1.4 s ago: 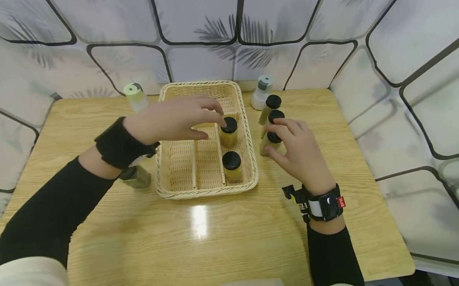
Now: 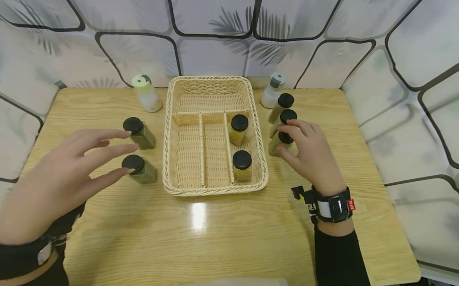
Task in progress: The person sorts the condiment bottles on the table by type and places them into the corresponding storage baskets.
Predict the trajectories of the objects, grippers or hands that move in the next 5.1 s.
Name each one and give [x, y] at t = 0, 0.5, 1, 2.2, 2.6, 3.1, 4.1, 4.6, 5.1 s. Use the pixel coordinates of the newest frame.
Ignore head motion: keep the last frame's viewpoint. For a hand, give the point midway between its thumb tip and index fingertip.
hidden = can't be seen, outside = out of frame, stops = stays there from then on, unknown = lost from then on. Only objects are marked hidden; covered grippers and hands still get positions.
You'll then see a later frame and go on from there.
left hand: [132, 160] [139, 157] [148, 155] [181, 167] stops
right hand: [278, 139] [278, 139] [277, 140] [277, 139] [279, 138] [281, 137] [283, 137] [287, 141] [286, 143]

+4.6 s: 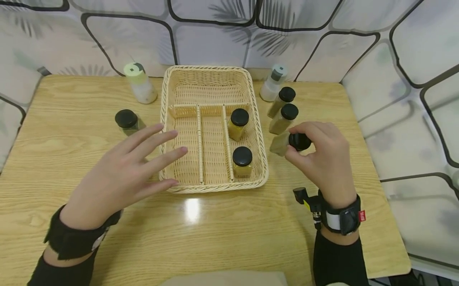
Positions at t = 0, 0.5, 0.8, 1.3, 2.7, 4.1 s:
black-capped jar of brown spice: [288, 144] [287, 147] [284, 152] [278, 157] [204, 160] [198, 169]
left hand: [183, 166] [182, 166] [181, 166] [179, 167] [171, 171] [164, 177]
right hand: [291, 139] [291, 141] [290, 145] [286, 150] [213, 146] [204, 161]

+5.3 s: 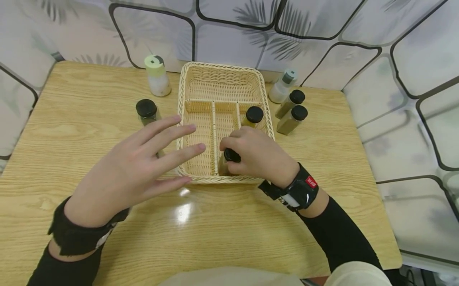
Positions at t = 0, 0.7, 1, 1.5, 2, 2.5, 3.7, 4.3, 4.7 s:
right hand: [225, 156] [223, 157] [227, 153] [247, 143] [262, 131] [268, 128] [276, 121] [279, 120] [283, 117]

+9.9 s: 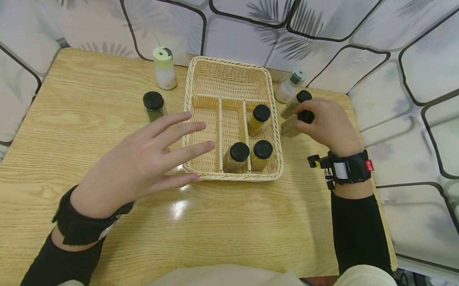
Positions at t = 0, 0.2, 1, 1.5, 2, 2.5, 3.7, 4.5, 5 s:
black-capped jar of tan spice: [296, 123] [296, 123] [298, 120] [294, 119] [291, 120] [287, 121] [279, 119] [272, 119] [269, 118]
right hand: [297, 118] [296, 116] [299, 113] [295, 111] [292, 111] [289, 112] [279, 111] [272, 111] [269, 111]

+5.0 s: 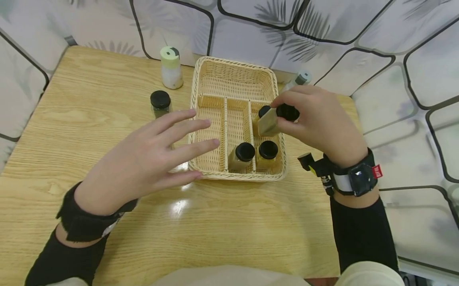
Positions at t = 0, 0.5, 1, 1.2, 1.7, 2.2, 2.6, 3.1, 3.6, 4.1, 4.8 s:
black-capped jar of tan spice: [276, 119] [272, 119] [268, 119] [266, 119] [257, 119] [247, 120] [243, 121] [239, 123] [238, 125] [236, 127] [236, 129]
right hand: [276, 112] [272, 112] [267, 111] [264, 111] [254, 112] [244, 113] [239, 113] [235, 117] [233, 119] [232, 120] [232, 123]

